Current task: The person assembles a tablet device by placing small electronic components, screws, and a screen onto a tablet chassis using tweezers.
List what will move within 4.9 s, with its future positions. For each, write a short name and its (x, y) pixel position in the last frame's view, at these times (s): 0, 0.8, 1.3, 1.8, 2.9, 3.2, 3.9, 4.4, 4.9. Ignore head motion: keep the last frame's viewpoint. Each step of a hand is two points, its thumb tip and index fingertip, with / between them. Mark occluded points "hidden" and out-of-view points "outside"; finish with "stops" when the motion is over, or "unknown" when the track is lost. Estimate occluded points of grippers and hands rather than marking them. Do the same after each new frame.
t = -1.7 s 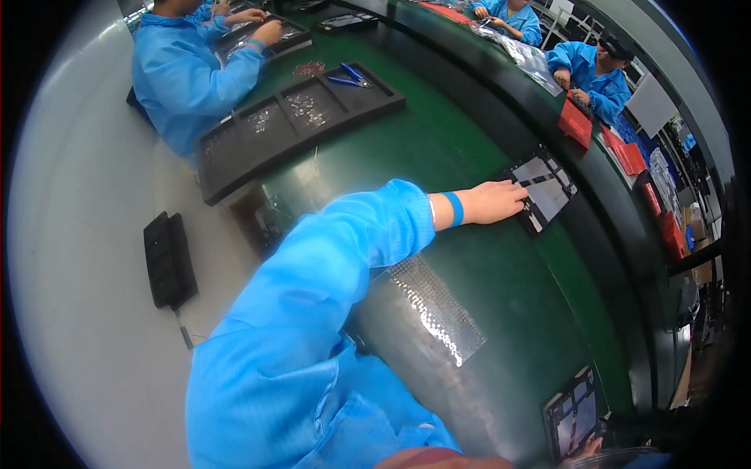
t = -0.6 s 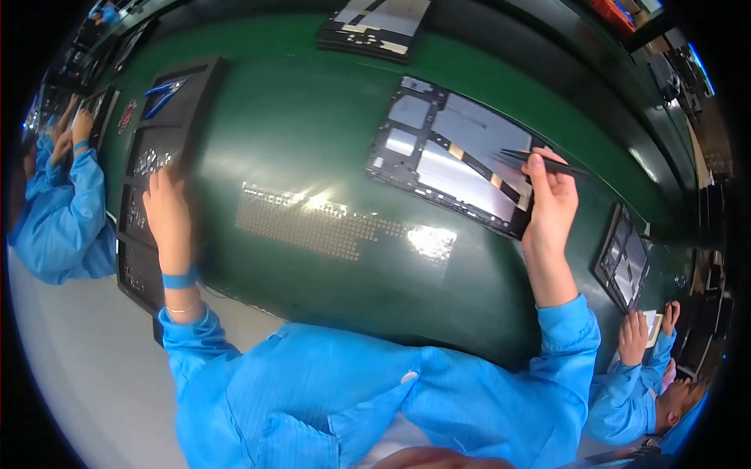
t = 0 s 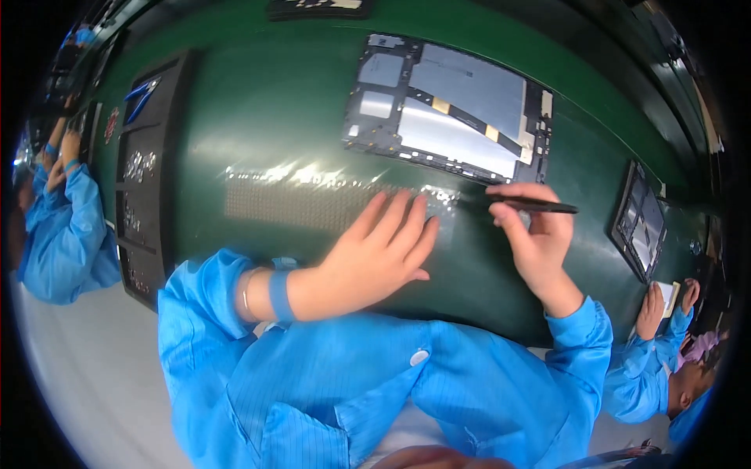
black tweezers: (532, 204) (503, 224) (489, 159) (481, 167) (517, 206) (498, 165) (483, 172) (480, 170) (515, 214)
left hand: (421, 276)/(435, 230) (440, 266)/(446, 224) (440, 263)/(446, 216) (444, 262)/(449, 218) (442, 262)/(446, 218) (442, 262)/(445, 216) (443, 262)/(447, 217) (442, 262)/(446, 215) (435, 261)/(448, 219)
right hand: (494, 208)/(502, 191) (478, 225)/(487, 206) (460, 167)/(465, 147) (454, 172)/(461, 150) (489, 211)/(499, 194) (471, 172)/(479, 152) (451, 176)/(458, 155) (447, 173)/(456, 155) (489, 218)/(497, 201)

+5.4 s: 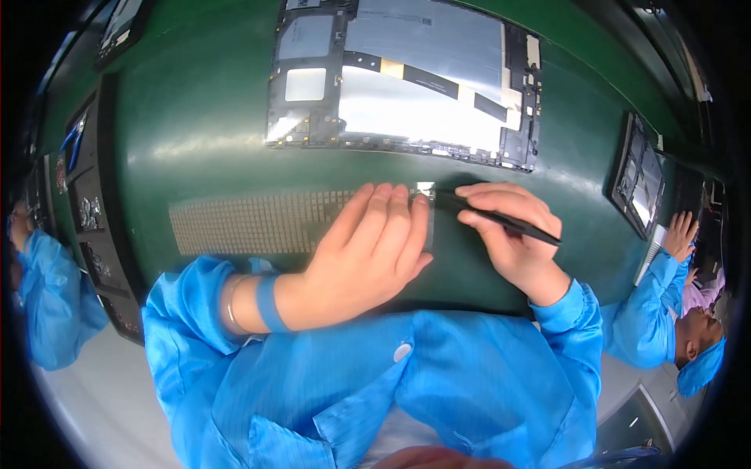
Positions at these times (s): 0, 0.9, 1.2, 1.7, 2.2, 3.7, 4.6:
black tweezers: (502, 219) (515, 196) (491, 191) (534, 188) hidden (492, 203) outside
right hand: (462, 213)/(471, 197) (482, 204)/(493, 180) (458, 202)/(466, 180) (508, 190)/(517, 171) unknown

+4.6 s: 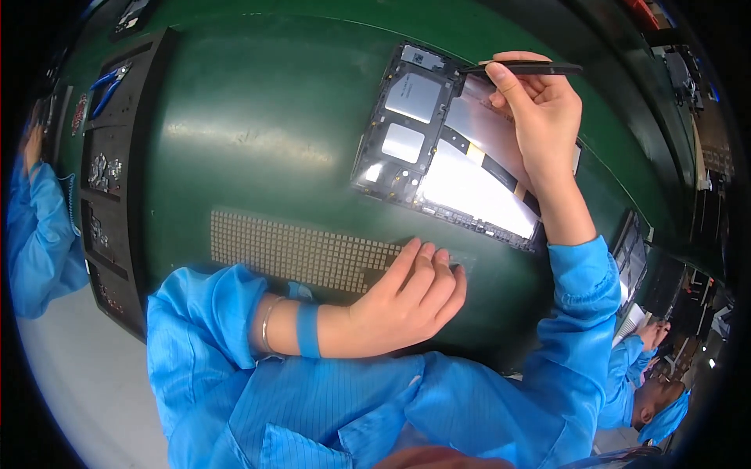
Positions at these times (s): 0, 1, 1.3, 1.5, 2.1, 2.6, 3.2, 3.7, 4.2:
black tweezers: (523, 68) (647, 270) (633, 233) (613, 189) (533, 249) (506, 267) (518, 256) (516, 207) (508, 219)
open tablet chassis with ribbon cable: (462, 148) (422, 35) outside outside (216, 7) stops
open tablet chassis with ribbon cable: (629, 258) (616, 243) (577, 198) (534, 161) (470, 145) stops
left hand: (444, 304)/(453, 271) (383, 120)/(389, 93) (324, 18)/outside (330, 3)/outside (440, 309)/(454, 268) (440, 311)/(446, 271) (427, 301)/(430, 260) (429, 301)/(437, 258) (431, 298)/(437, 256)
right hand: (496, 65)/(497, 58) (648, 263)/(647, 256) (632, 227)/(629, 219) (607, 183)/(605, 174) (504, 255)/(512, 235) (478, 271)/(486, 256) (490, 260)/(499, 243) (487, 211)/(496, 192) (480, 218)/(492, 199)

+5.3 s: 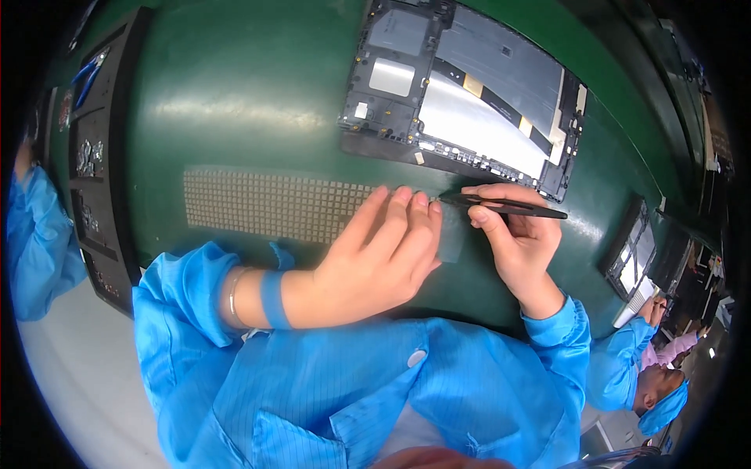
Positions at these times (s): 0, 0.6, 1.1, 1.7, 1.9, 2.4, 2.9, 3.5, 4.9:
black tweezers: (507, 205) (528, 169) (533, 193) (499, 229) (571, 195) (576, 193) (578, 198) (506, 224) (511, 213)
right hand: (472, 215)/(481, 192) (500, 168)/(511, 148) (499, 196)/(511, 177) (467, 221)/(478, 205) (548, 196)/(560, 180) (553, 189)/(563, 176) (550, 198)/(562, 183) (472, 222)/(483, 201) (477, 218)/(485, 196)

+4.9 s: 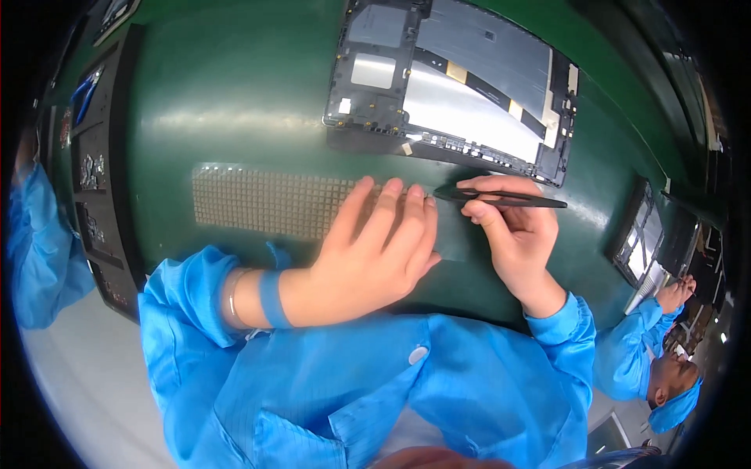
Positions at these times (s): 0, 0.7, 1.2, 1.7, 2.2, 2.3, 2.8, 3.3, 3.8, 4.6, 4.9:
black tweezers: (505, 198) (515, 32) outside outside (685, 186) (679, 214) (649, 220) (587, 90) (506, 191) (518, 154) (510, 131)
open tablet chassis with ribbon cable: (455, 82) (455, 82) (455, 82) (455, 82) (453, 75) (441, 67) outside outside stops
open tablet chassis with ribbon cable: (638, 233) (638, 233) (638, 233) (638, 233) (638, 233) (638, 233) (616, 185) (474, 72) (445, 72) stops
left hand: (425, 254)/(423, 207) (426, 254)/(420, 218) (427, 244)/(417, 226) (426, 246)/(413, 226) (516, 248)/(543, 217) (540, 197)/(565, 171) outside (356, 119)/(366, 87) (430, 255)/(435, 207) (434, 263)/(436, 206) (438, 266)/(433, 207)
right hand: (470, 206)/(477, 183) (494, 35)/(495, 21) outside outside (678, 178)/(681, 168) (680, 219)/(682, 213) (656, 222)/(653, 211) (581, 86)/(574, 76) (478, 201)/(486, 180) (493, 160)/(503, 133) (480, 138)/(491, 115)

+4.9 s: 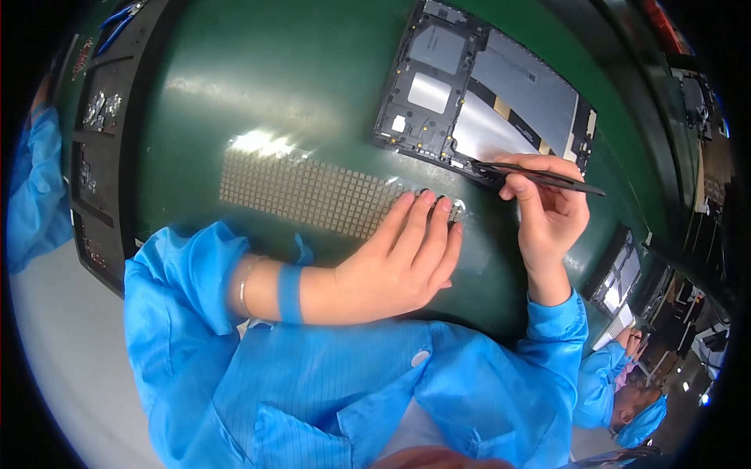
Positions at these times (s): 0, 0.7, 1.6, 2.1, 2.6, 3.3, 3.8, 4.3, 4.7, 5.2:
black tweezers: (540, 177) (513, 227) (547, 186) (514, 228) (500, 257) (585, 208) (583, 216) (584, 215) (578, 223) (583, 217)
left hand: (441, 281)/(451, 227) (437, 279)/(445, 228) (438, 276)/(441, 223) (439, 276)/(442, 225) (435, 271)/(438, 222) stops
right hand: (513, 176)/(528, 160) (486, 231)/(499, 213) (523, 185)/(537, 168) (483, 236)/(500, 215) (467, 246)/(484, 234) (565, 204)/(574, 190) (563, 211)/(575, 201) (562, 210)/(575, 201) (553, 217)/(566, 209) (557, 214)/(572, 206)

